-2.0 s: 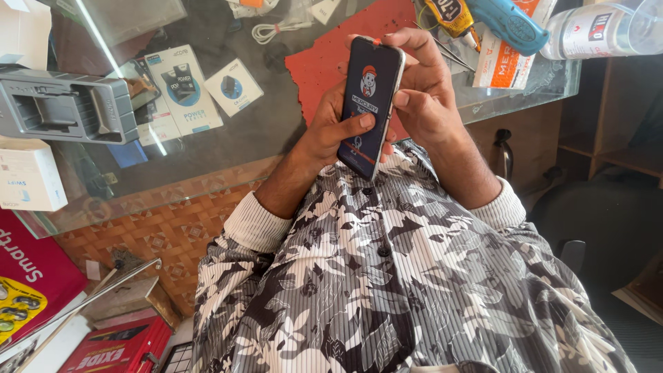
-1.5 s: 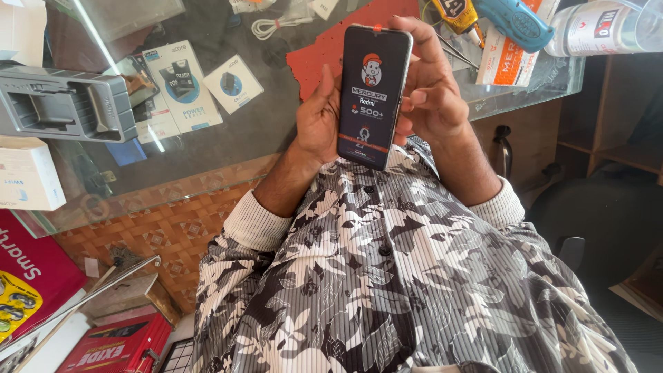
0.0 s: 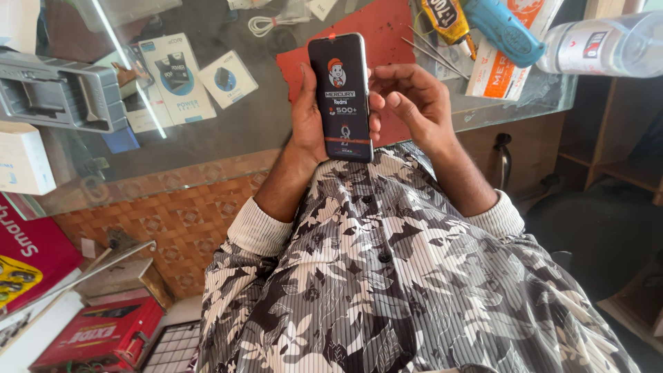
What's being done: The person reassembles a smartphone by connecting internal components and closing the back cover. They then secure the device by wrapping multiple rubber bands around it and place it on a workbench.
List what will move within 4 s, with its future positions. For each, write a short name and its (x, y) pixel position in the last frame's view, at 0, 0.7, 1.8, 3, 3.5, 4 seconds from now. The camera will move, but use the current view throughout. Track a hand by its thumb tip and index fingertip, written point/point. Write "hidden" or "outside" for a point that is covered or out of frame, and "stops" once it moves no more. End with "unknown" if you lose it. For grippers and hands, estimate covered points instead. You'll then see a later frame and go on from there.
black smartphone: (343, 97) (359, 129) (387, 134) (399, 134) (404, 126) (403, 117)
left hand: (297, 67)/(369, 74) (317, 92)/(385, 116) (380, 132)/(393, 136) (398, 158)/(413, 113) (416, 162)/(407, 88) (422, 154)/(402, 83)
right hand: (391, 94)/(381, 73) (384, 106)/(382, 104) (402, 124)/(413, 67) (425, 111)/(421, 84) (457, 111)/(413, 57) (431, 111)/(408, 58)

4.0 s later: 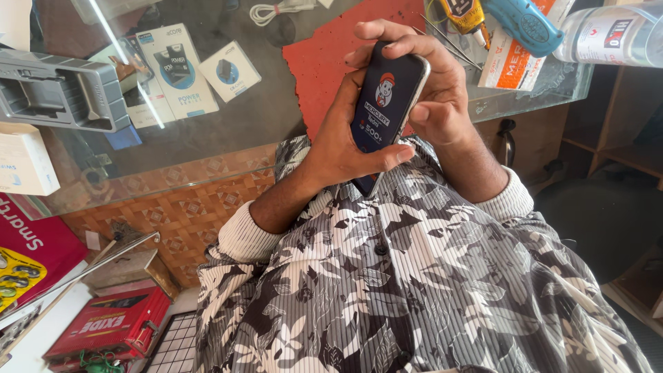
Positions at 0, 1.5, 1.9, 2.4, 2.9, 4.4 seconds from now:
black smartphone: (385, 114) (389, 112) (391, 112) (392, 112) (391, 116) (338, 48)
left hand: (407, 152)/(386, 76) (409, 152)/(385, 68) (411, 151)/(379, 60) (413, 151)/(378, 58) (408, 154)/(387, 66) (332, 52)/(332, 19)
right hand: (413, 108)/(388, 51) (418, 124)/(393, 49) (423, 118)/(396, 58) (425, 115)/(398, 69) (430, 121)/(396, 65) (364, 53)/(357, 20)

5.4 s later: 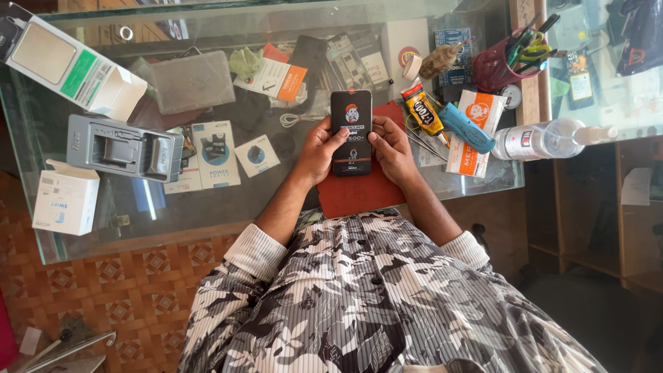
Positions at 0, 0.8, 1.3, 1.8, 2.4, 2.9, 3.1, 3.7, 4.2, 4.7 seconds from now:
left hand: (346, 127)/(352, 116) (340, 122)/(352, 118) (326, 114)/(344, 114) (344, 120)/(352, 111) stops
right hand: (368, 128)/(360, 111) (378, 110)/(367, 121) (375, 117)/(362, 112) (363, 121)/(360, 111) stops

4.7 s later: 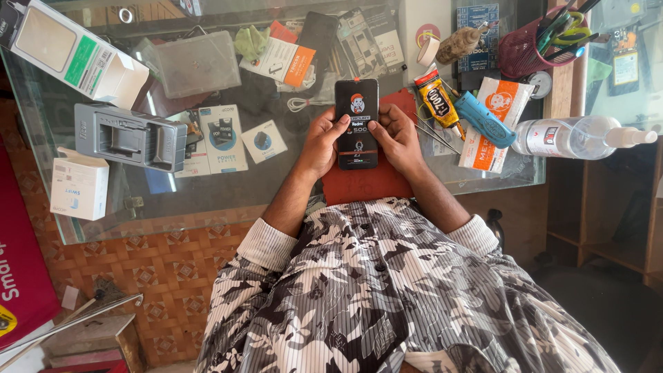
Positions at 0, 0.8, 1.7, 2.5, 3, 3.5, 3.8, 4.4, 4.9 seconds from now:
black smartphone: (357, 124) (356, 123) (356, 125) (353, 125) (358, 140) (357, 129) (354, 127) stops
yellow glue tube: (438, 100) (438, 100) (438, 100) (438, 100) (438, 100) (438, 100) (438, 100) (438, 100) (475, 79)
left hand: (346, 116)/(356, 108) (345, 116)/(356, 107) (348, 118)/(355, 108) (343, 117)/(353, 111) (357, 136)/(361, 124) (342, 115)/(357, 113) (353, 124)/(358, 110) (354, 119)/(359, 103) (343, 118)/(358, 105)
right hand: (368, 119)/(365, 109) (368, 119)/(366, 109) (368, 119)/(365, 110) (364, 120)/(363, 110) (386, 96)/(366, 120) (403, 94)/(367, 113) (409, 141)/(409, 150) (439, 115)/(450, 97) (468, 112)/(472, 100)

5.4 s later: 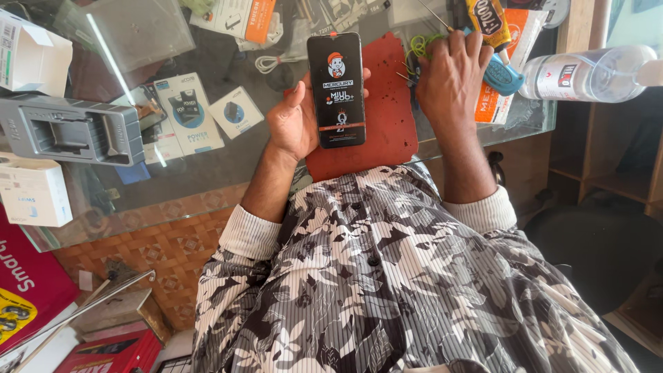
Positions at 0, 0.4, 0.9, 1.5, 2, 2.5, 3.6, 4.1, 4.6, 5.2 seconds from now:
black smartphone: (337, 90) (335, 90) (339, 92) (298, 97) (323, 118) (327, 134) (327, 119) (347, 120) (353, 136) (349, 135)
green rubber band: hidden hidden hidden (374, 84) (367, 101) (392, 116) (392, 81) (380, 85) (371, 111) (361, 98)
left hand: (297, 83)/(343, 57) (295, 82)/(341, 59) (298, 81)/(345, 62) (255, 90)/(305, 57) (288, 108)/(349, 97) (299, 112)/(353, 115) (306, 94)/(344, 83) (305, 96)/(344, 80) (354, 107)/(374, 126) (320, 75)/(380, 99)
right hand: (426, 62)/(434, 53) (428, 64)/(432, 58) (436, 63)/(431, 55) (386, 83)/(382, 71) (385, 94)/(385, 98) (465, 102)/(451, 89) (537, 55)/(510, 81) (393, 84)/(402, 21) (385, 103)/(380, 85) (390, 118)/(393, 78)

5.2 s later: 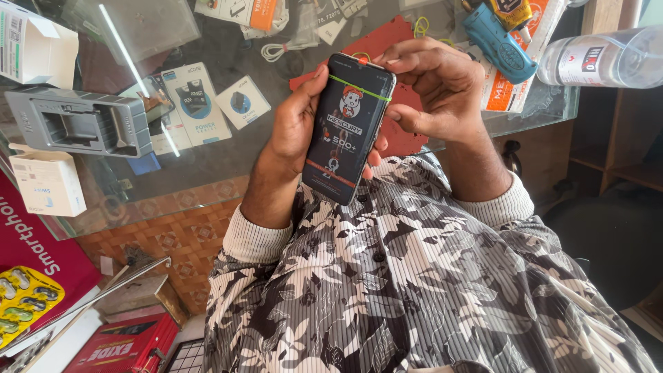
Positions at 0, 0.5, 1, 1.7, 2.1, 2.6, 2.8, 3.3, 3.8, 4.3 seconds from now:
green rubber band: (359, 89) (359, 90) (362, 93) (363, 90) (363, 91) (363, 93) (363, 93) (359, 89) (361, 92) (344, 82)
left hand: (316, 65)/(380, 89) (314, 68)/(379, 87) (316, 71)/(383, 95) (319, 71)/(385, 93) (318, 72)/(383, 96) (320, 73)/(384, 97) (316, 71)/(383, 90) (314, 67)/(386, 87) (318, 69)/(388, 93) (283, 66)/(367, 82)
right hand: (390, 109)/(393, 67) (390, 107)/(392, 71) (390, 109)/(398, 76) (392, 128)/(401, 75) (390, 129)/(398, 77) (390, 130)/(399, 82) (392, 129)/(399, 78) (417, 111)/(395, 70) (396, 119)/(398, 74) (405, 87)/(398, 64)

